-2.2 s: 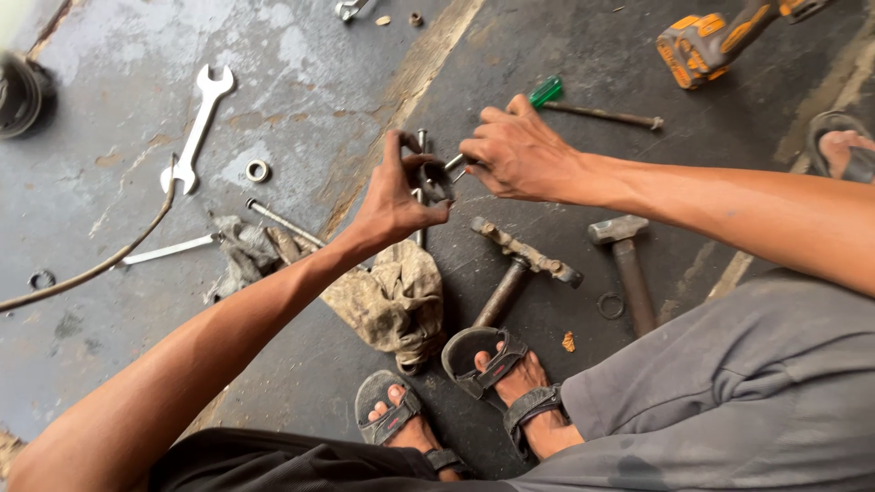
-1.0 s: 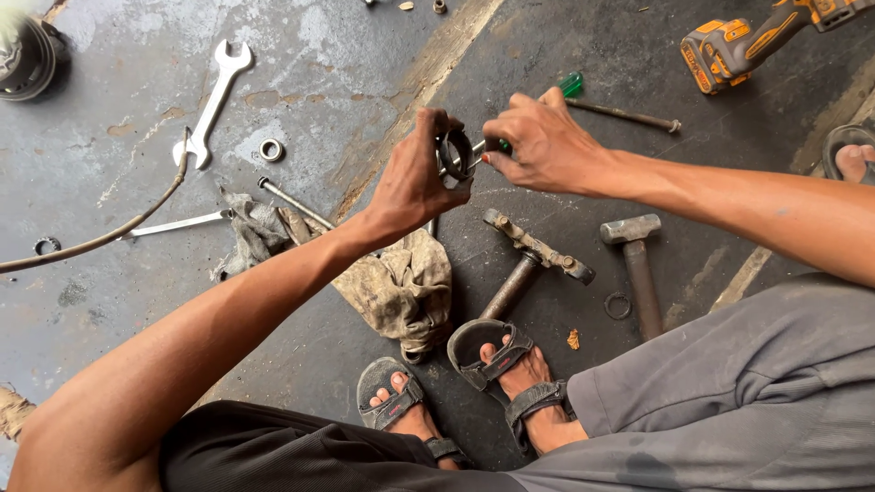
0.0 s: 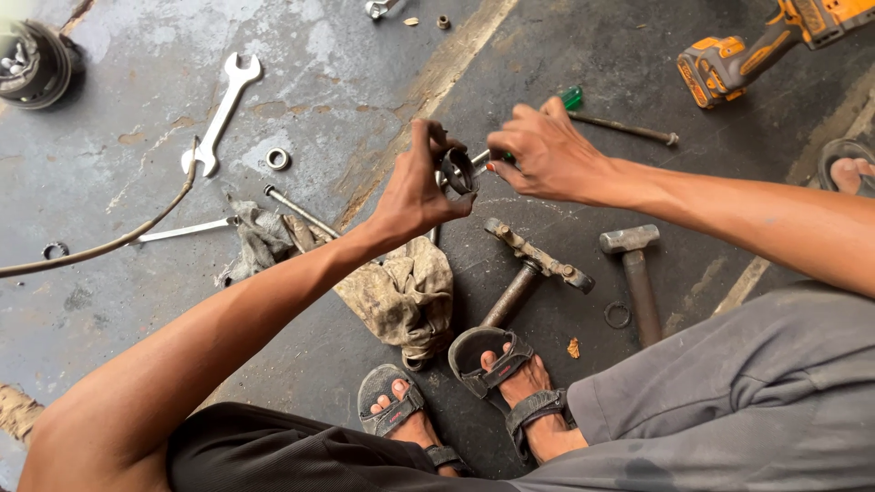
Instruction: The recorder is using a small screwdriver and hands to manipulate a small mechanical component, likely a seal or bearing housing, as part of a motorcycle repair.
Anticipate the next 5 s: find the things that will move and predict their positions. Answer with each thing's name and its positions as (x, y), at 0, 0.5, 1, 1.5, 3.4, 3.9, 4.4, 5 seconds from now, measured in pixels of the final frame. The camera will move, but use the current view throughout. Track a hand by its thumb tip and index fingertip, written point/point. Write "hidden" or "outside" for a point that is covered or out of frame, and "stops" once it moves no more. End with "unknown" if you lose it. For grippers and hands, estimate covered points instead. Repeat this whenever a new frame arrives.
small round metal housing: (455, 171) (447, 172) (448, 173) (450, 176) hidden (402, 196) (426, 202) (431, 202)
small green-handled screwdriver: (498, 156) (507, 131) (488, 162) (485, 159) hidden (455, 164) (462, 176) (450, 187)
left hand: (467, 194)/(444, 138) (458, 187)/(425, 133) (427, 144)/(451, 167) (435, 143)/(454, 174) unknown
right hand: (491, 176)/(496, 154) (495, 137)/(508, 124) (480, 173)/(493, 160) (479, 164)/(495, 155) (439, 157)/(448, 150) (463, 185)/(453, 167) (457, 185)/(455, 176) (453, 198)/(459, 184)

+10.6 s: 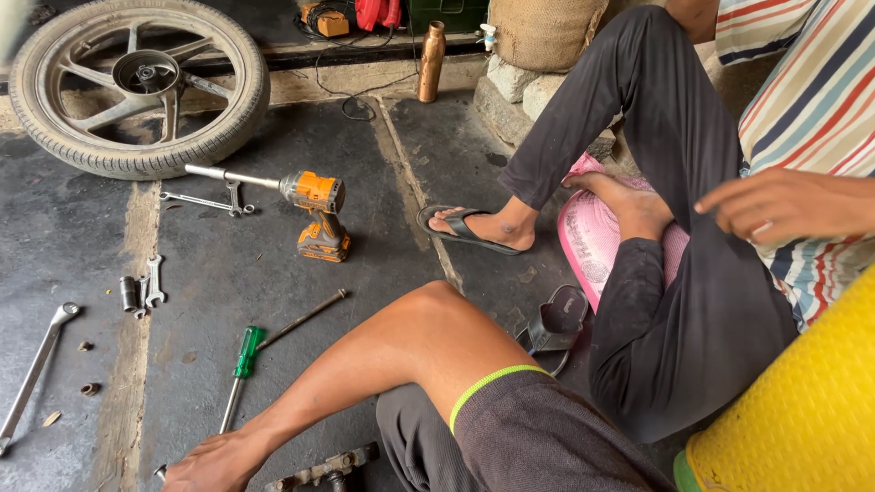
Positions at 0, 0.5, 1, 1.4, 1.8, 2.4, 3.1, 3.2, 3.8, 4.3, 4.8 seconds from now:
small round metal housing: hidden hidden outside outside outside outside (251, 491) (251, 491) (256, 487) (252, 490) (254, 480)
small green-handled screwdriver: hidden hidden hidden (158, 483) outside outside (233, 487) (226, 491) (233, 485) (232, 472) (247, 443)
right hand: outside outside outside (165, 491)/(147, 486) outside outside outside outside outside (237, 481)/(220, 470) (251, 448)/(253, 435)

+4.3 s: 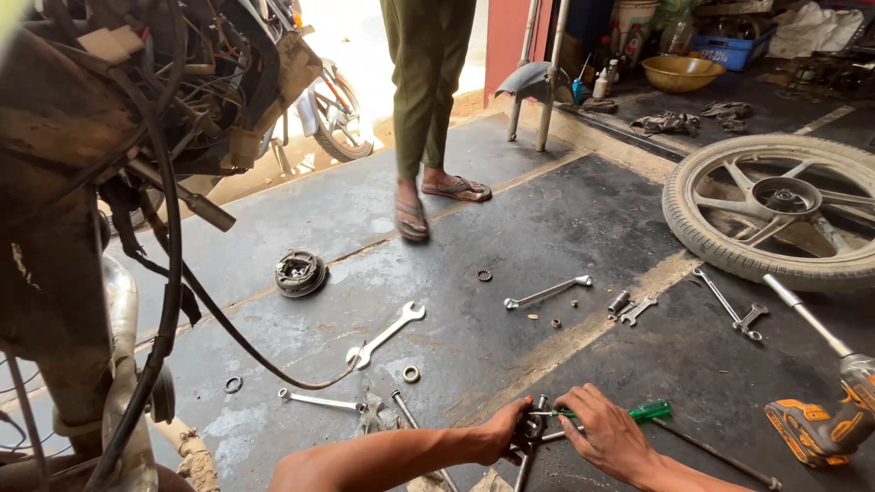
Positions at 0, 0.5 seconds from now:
right hand: (561, 421)/(558, 403) (576, 417)/(581, 412)

